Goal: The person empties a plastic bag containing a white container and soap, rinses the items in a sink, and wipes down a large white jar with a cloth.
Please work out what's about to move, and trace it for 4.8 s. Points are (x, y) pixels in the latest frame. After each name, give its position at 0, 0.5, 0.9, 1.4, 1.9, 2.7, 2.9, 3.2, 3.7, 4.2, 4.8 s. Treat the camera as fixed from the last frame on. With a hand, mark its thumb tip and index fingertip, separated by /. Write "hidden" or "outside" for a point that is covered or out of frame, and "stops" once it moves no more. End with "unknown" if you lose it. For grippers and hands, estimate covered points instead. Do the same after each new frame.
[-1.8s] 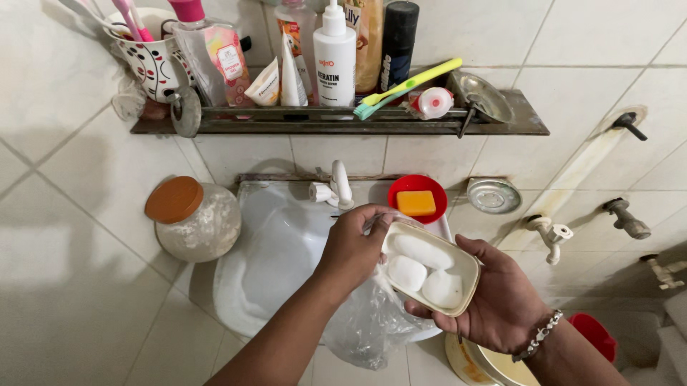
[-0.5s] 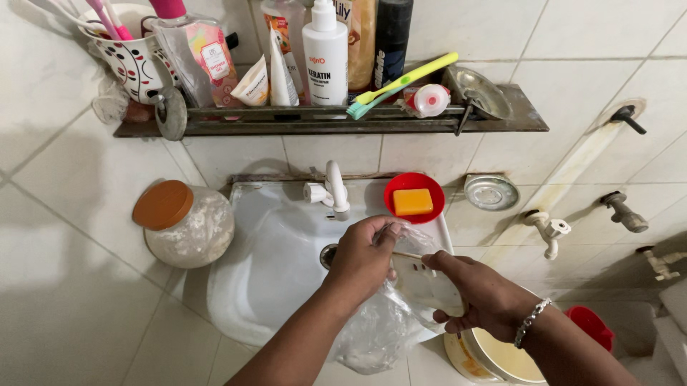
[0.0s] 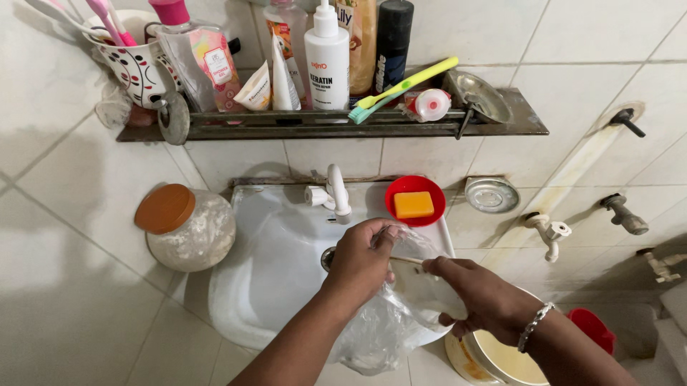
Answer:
cream slotted soap dish: (427, 291) (431, 277) (416, 270) (407, 269) (404, 272) (412, 245) (415, 246) (407, 246) (407, 255) (412, 255) (404, 261)
clear plastic bag: (376, 324) (371, 334) (365, 334) (364, 335) (361, 336) (357, 333) (356, 336) (360, 334) (364, 332) (362, 338) (357, 339)
small white soap piece: hidden (455, 284) (438, 278) (431, 284) (424, 290) (421, 281) hidden hidden hidden hidden hidden
small white soap piece: hidden (416, 285) (400, 282) (395, 284) (391, 285) (400, 263) (405, 263) (399, 262) (396, 272) (395, 275) (402, 289)
left hand: (397, 227)/(402, 234) (411, 249)/(402, 252) (392, 243)/(386, 244) (389, 242)/(382, 248) (384, 246)/(377, 252) (374, 231)/(382, 250) (377, 231)/(384, 247) (371, 231)/(375, 246) (375, 232)/(373, 249) (383, 239)/(379, 261) (377, 241)/(374, 264)
right hand: (430, 262)/(426, 274) (447, 236)/(425, 266) (445, 249)/(453, 245) (413, 309)/(404, 267) (425, 315)/(414, 286) (422, 268)/(411, 256) (380, 295)/(381, 268) (388, 308)/(388, 285) (448, 279)/(454, 237) (404, 314)/(381, 285) (415, 298)/(400, 288)

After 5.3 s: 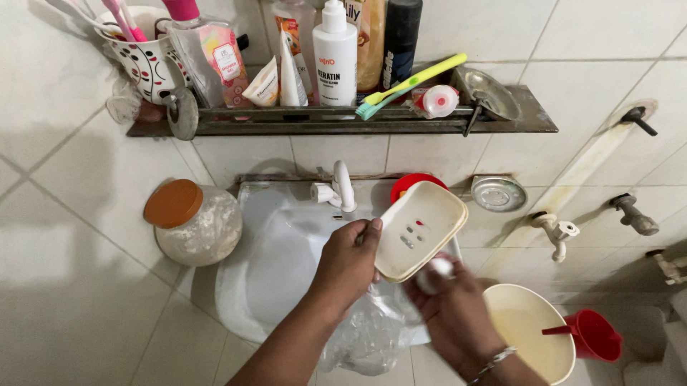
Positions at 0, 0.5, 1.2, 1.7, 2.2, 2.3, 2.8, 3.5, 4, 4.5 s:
cream slotted soap dish: (420, 231) (416, 232) (407, 264) (312, 227) (276, 192) (277, 193) (279, 189) (271, 199) stops
clear plastic bag: (367, 333) (371, 334) (361, 339) (292, 316) (220, 299) (217, 301) (232, 283) (243, 271) (256, 273) (302, 220)
left hand: (381, 222)/(389, 240) (377, 222)/(383, 241) (379, 243)/(375, 259) (236, 227)/(263, 268) (157, 223)/(179, 267) (153, 219)/(176, 262) (176, 201)/(198, 241) (181, 188)/(211, 222) (203, 183)/(228, 203) (238, 194)/(245, 185)
right hand: (432, 269)/(430, 253) (397, 320)/(379, 297) (439, 258)/(445, 249) (363, 235)/(352, 235) (306, 197)/(303, 205) (305, 196)/(301, 206) (297, 197)/(299, 204) (299, 208)/(300, 212) (281, 280)/(275, 250) (324, 231)/(322, 234)

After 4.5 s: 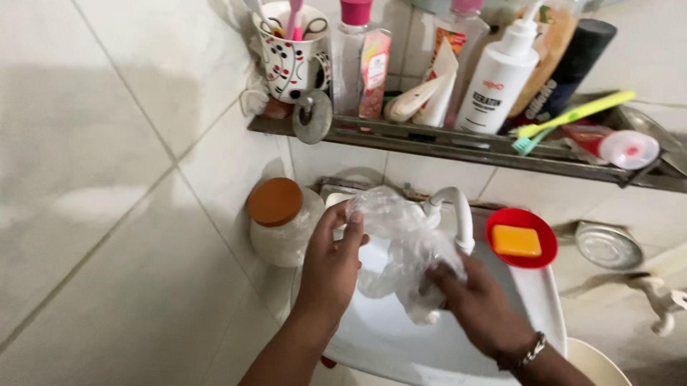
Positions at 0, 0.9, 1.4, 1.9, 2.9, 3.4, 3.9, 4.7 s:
clear plastic bag: (406, 249) (511, 322) (604, 336) outside (682, 116) outside stops
red round bowl: (521, 238) (521, 238) (521, 238) (521, 238) (521, 238) (521, 238) (526, 241) (579, 288)
orange soap bar: (516, 240) (516, 240) (516, 240) (516, 240) (516, 240) (516, 240) (523, 244) (574, 289)
left hand: (364, 217)/(359, 205) (486, 354)/(486, 313) (647, 339)/(625, 312) outside/(661, 260) (541, 289)/(528, 268) (507, 275)/(478, 269) (503, 255)/(489, 247) (551, 294)/(535, 276)
right hand: (435, 267)/(426, 267) (559, 362)/(551, 311) outside/(635, 329) outside outside outside (638, 301)/(623, 298) (606, 309)/(586, 310)

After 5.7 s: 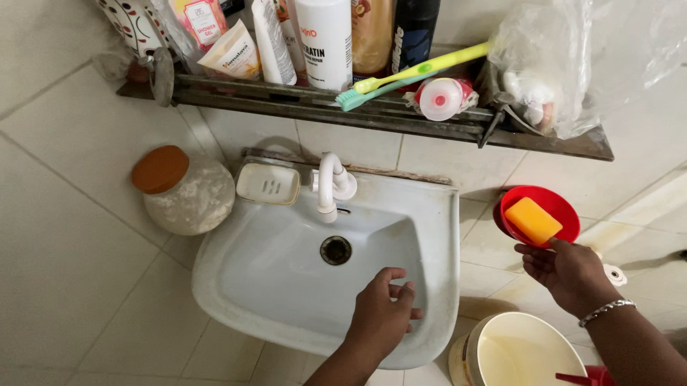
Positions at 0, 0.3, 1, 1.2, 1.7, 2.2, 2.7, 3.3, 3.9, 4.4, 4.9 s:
cream slotted soap dish: (268, 183) (268, 183) (268, 183) (268, 183) (263, 195) (282, 196) (302, 246) (569, 210) (541, 217) (529, 211) (529, 211)
red round bowl: (539, 217) (539, 216) (525, 223) stops
orange soap bar: (532, 220) (532, 220) (516, 227) stops
white tap knob: (318, 181) (318, 181) (309, 185) (311, 185) (305, 185) (313, 183) stops
left hand: (411, 287)/(406, 276) (401, 290)/(397, 279) (305, 200)/(301, 180) (305, 200)/(306, 180) (302, 206)/(295, 182) (268, 212)/(276, 215) (290, 264)/(299, 278) (415, 266)/(414, 293) (383, 274)/(388, 293) (332, 267)/(338, 276) (300, 226)/(287, 211)
right hand: (554, 239)/(535, 243) (555, 238)/(540, 245) (372, 242)/(358, 253) (357, 236)/(345, 247) (348, 235)/(337, 241) (335, 244)/(326, 254) (352, 253)/(354, 264) (580, 236)/(583, 235) (580, 229)/(578, 247) (582, 236)/(584, 252) (434, 252)/(426, 261)

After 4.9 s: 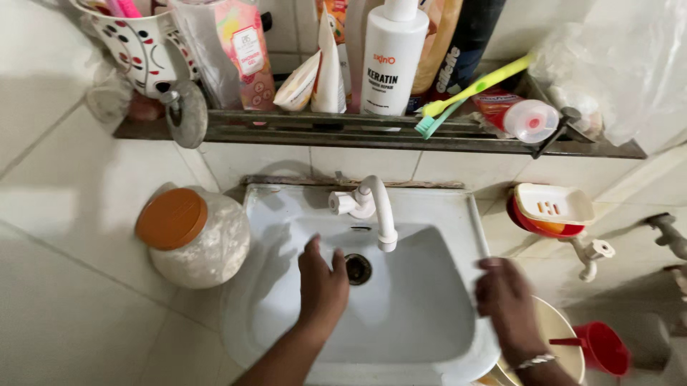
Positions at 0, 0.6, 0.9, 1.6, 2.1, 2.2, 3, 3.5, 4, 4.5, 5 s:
left hand: (340, 252)/(319, 237) (349, 199)/(337, 191) (353, 195)/(334, 200) (394, 255)/(391, 261) (384, 245)/(393, 250) (377, 239)/(387, 244) (362, 232)/(382, 239) (384, 238)/(387, 248) (364, 228)/(385, 239) (387, 240)/(383, 247) (361, 227)/(386, 236)
right hand: (493, 261)/(479, 269) (397, 225)/(382, 233) (386, 231)/(373, 235) (360, 234)/(357, 249) (376, 238)/(358, 245) (376, 240)/(357, 249) (375, 230)/(364, 233) (365, 230)/(358, 247) (376, 226)/(366, 231) (356, 224)/(350, 244) (380, 218)/(370, 222)

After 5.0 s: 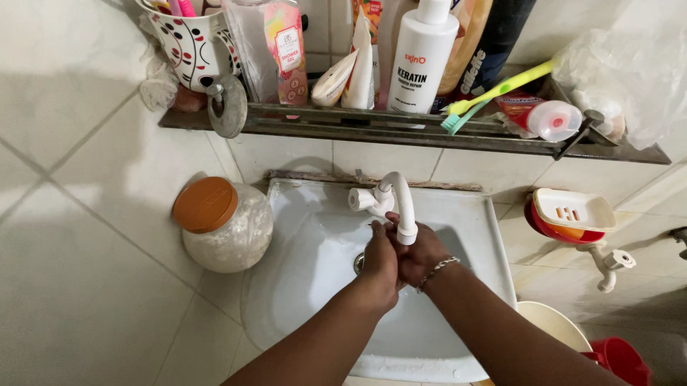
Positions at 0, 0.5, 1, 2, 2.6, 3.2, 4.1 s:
left hand: (378, 225)/(401, 235) (399, 232)/(396, 239) (378, 221)/(400, 232) (379, 217)/(398, 230) (391, 231)/(393, 243) (390, 242)/(396, 247) (378, 274)/(362, 243)
right hand: (396, 218)/(387, 221) (378, 219)/(370, 237) (394, 218)/(383, 222) (395, 221)/(383, 226) (373, 220)/(369, 238) (406, 243)/(399, 250) (424, 275)/(421, 263)

